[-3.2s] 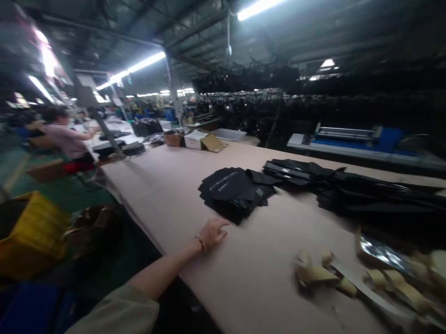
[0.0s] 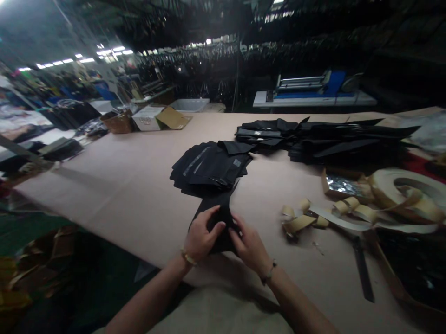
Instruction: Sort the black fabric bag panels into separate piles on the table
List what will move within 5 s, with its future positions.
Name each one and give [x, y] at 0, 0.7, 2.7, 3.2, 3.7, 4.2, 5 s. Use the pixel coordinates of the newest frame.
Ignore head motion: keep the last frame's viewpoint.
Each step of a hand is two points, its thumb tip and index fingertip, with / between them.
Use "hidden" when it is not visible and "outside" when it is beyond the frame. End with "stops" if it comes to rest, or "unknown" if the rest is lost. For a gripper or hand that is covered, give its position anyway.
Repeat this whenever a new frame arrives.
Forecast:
stack of black fabric panels: [217, 221] [254, 210] [259, 220] [258, 230] [258, 241] [232, 248] [242, 270]
plain black fabric panel: [236, 148] [236, 148] [240, 137] [241, 169] [233, 174] [160, 127] [228, 241]
left hand: [219, 219]/[215, 204] [258, 203]/[259, 201] [235, 145]/[229, 144] [205, 184]/[209, 186] [223, 163]/[218, 164] [145, 107]/[142, 100] [246, 210]/[243, 204]
right hand: [232, 229]/[229, 211] [269, 208]/[265, 202] [273, 218]/[264, 209] unknown

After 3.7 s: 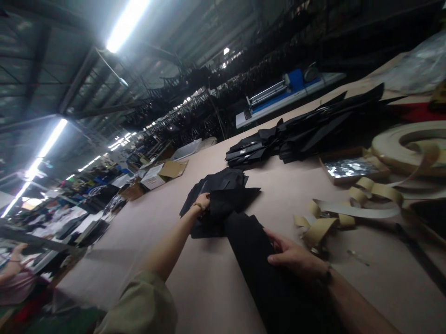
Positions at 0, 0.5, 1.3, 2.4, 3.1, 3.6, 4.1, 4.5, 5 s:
stack of black fabric panels: [268, 274] [248, 292] [273, 321] hidden hidden hidden hidden hidden hidden
plain black fabric panel: [230, 201] [147, 188] [243, 284] [237, 296] [237, 296] [237, 296] [237, 296] [237, 296] hidden
black fabric panel with strip: hidden [214, 203] [214, 203] [215, 199] [215, 199] [220, 194] [215, 191] [212, 188] [233, 283]
left hand: [217, 194]/[213, 196] [130, 179]/[128, 175] [249, 237]/[247, 230] [236, 204]/[230, 197] [234, 203]/[228, 199] [224, 195]/[219, 198] unknown
right hand: [271, 263]/[252, 233] [257, 260]/[251, 231] [256, 250]/[250, 241] [252, 260]/[247, 247] [251, 261]/[246, 250] [251, 259]/[246, 251] [251, 258]/[246, 250] [251, 255]/[246, 247] [254, 240]/[249, 245]

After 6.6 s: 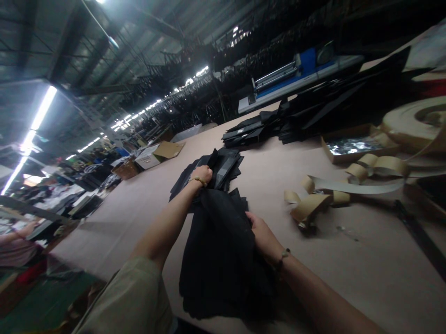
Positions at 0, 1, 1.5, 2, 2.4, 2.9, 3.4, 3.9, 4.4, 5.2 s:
black fabric panel with strip: [223, 241] [219, 254] stops
black fabric panel with glossy band: [206, 170] [205, 172] [207, 166] [199, 163] [205, 171] [206, 166] [207, 166] [207, 167] [208, 167] [206, 160]
left hand: [211, 170]/[208, 171] [224, 183]/[221, 176] [216, 186]/[219, 173] [206, 170]/[210, 165] [223, 172]/[219, 172] [222, 174]/[218, 170] [215, 170]/[217, 165] [217, 170]/[218, 163] [221, 171]/[219, 167] [212, 170]/[208, 163]

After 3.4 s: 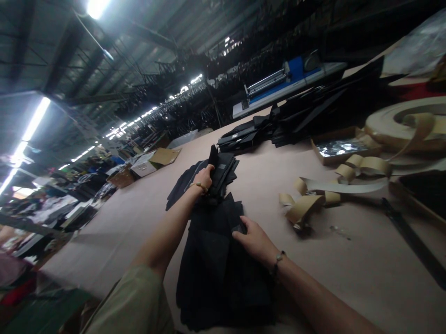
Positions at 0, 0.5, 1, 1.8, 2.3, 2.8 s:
black fabric panel with glossy band: [202, 172] [202, 173] [203, 173] [201, 166] [147, 188] [210, 254]
left hand: [211, 175]/[213, 170] [212, 175]/[214, 168] [216, 176]/[214, 172] [207, 175]/[204, 168] [142, 177]/[141, 157] [218, 201]/[217, 204]

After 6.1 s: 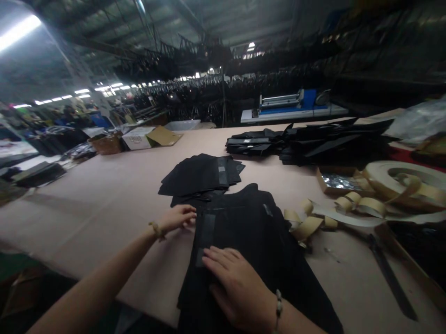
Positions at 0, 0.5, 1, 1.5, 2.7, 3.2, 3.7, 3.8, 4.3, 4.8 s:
stack of black fabric panels: [258, 260] [252, 255] [233, 219] [212, 192] [178, 203] stops
black fabric panel with glossy band: [233, 260] [233, 259] [240, 210] [238, 186] [238, 186] [237, 182] [237, 181] [238, 181] [234, 180] [242, 129]
right hand: [211, 293]/[200, 258] [207, 279]/[199, 247] [212, 212]/[209, 197] [206, 189]/[212, 178] [222, 184]/[225, 177] [216, 187]/[219, 180] [224, 182]/[226, 177] [226, 182]/[227, 174] [227, 172]/[225, 172] [243, 109]/[250, 99]

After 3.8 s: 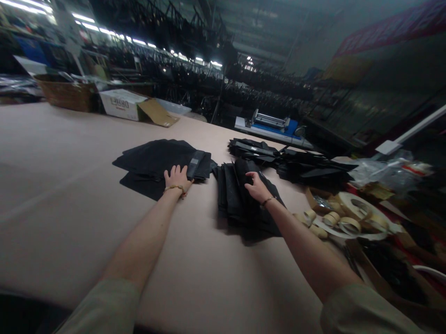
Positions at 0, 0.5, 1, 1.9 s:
black fabric panel with glossy band: [256, 186] [255, 184] [287, 140] hidden
left hand: [192, 179]/[186, 167] [192, 179]/[185, 167] [193, 178]/[186, 166] [185, 168]/[182, 162]
right hand: [245, 184]/[245, 176] [251, 175]/[245, 174] [300, 123]/[307, 116] [236, 184]/[238, 181]

